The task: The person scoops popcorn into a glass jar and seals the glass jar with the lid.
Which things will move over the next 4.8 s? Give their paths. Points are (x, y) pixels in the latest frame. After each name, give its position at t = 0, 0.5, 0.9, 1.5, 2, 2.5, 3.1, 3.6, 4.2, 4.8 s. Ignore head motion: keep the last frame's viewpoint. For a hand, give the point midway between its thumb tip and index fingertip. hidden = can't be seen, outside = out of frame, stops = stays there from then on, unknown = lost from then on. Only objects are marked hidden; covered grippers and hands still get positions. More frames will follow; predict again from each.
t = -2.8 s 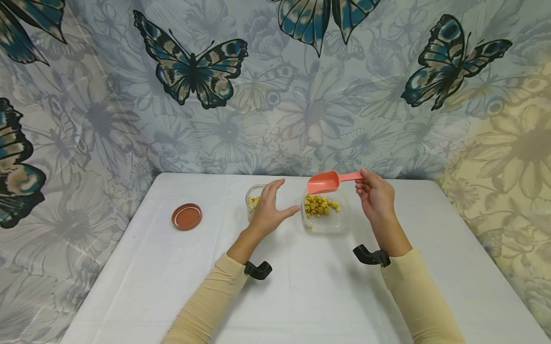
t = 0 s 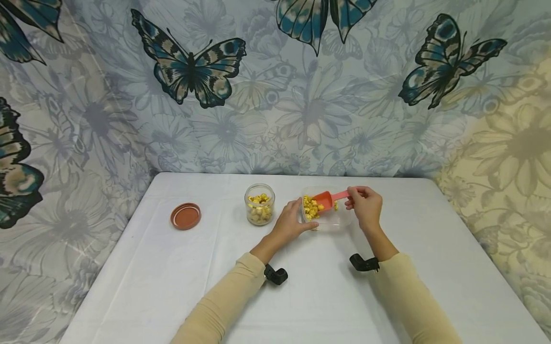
scoopful of yellow popcorn: hidden (319, 217) (319, 216) (316, 214) (316, 207) (318, 209) (317, 206) (319, 203) stops

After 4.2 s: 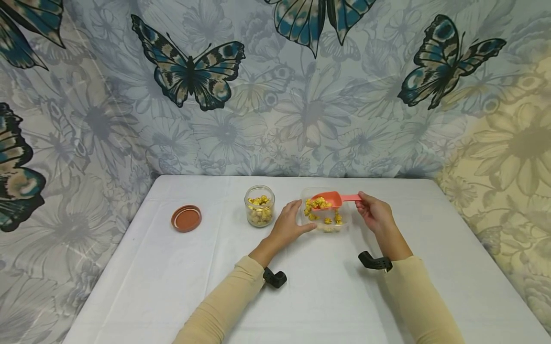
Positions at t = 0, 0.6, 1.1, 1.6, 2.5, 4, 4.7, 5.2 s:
pink plastic scoop: (332, 200) (331, 198) (330, 196) (329, 194) (328, 189) (305, 180) (293, 181) (290, 183)
scoopful of yellow popcorn: (320, 204) (319, 202) (318, 199) (317, 197) (316, 192) (292, 183) (281, 186) (278, 188)
left hand: (316, 212) (315, 213) (313, 210) (314, 206) (314, 200) (287, 187) (270, 192) (263, 197)
right hand: (367, 193) (365, 191) (365, 189) (365, 185) (364, 178) (341, 169) (329, 169) (324, 169)

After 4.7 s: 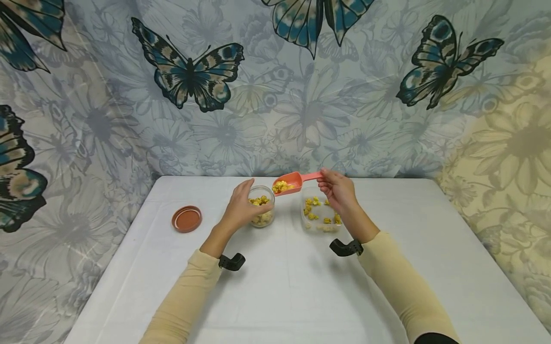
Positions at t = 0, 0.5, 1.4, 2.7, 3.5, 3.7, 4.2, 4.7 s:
pink plastic scoop: (293, 182) (289, 183) (283, 181) (282, 181) (285, 182) (288, 182) (298, 179) (306, 181)
right hand: (328, 169) (323, 169) (317, 165) (314, 161) (320, 163) (322, 164) (334, 167) (343, 170)

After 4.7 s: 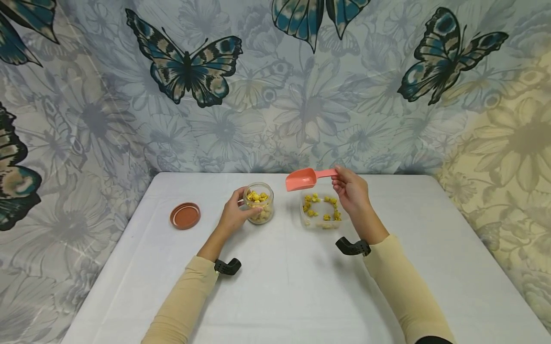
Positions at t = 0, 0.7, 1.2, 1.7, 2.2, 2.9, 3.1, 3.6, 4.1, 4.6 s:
pink plastic scoop: (306, 178) (318, 181) (324, 187) (325, 195) (324, 200) stops
right hand: (343, 167) (355, 172) (361, 179) (361, 186) (360, 190) (359, 192) (360, 193) (371, 190) (377, 181) (363, 176)

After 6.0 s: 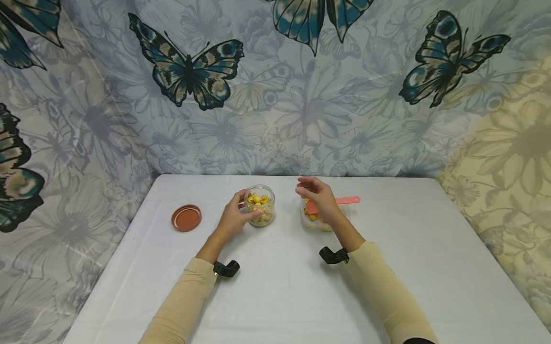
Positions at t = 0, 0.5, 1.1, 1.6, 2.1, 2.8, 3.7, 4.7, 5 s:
round brown jar lid: (186, 218) (186, 218) (186, 218) (186, 218) (186, 218) (192, 213) (187, 218) (196, 217) (204, 214)
left hand: (263, 200) (262, 201) (259, 202) (258, 203) (245, 204) (206, 206) (187, 222) (199, 219) (207, 214)
right hand: (305, 184) (283, 196) (270, 199) (266, 200) stops

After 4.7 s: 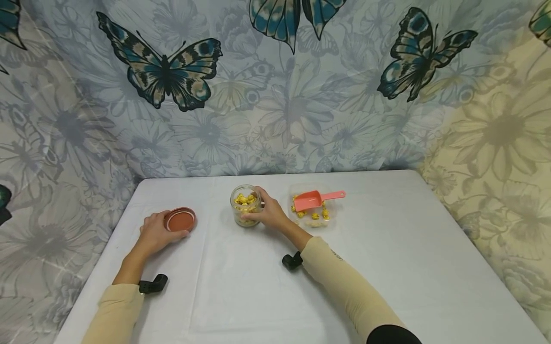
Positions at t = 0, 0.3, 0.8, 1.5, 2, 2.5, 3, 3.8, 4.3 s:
round brown jar lid: (181, 221) (189, 217) (200, 209) (213, 206) (214, 200) (221, 188) (236, 187) (246, 193) (249, 193)
left hand: (184, 222) (193, 217) (206, 210) (219, 207) (222, 200) (234, 188) (247, 186) (258, 191) (261, 194)

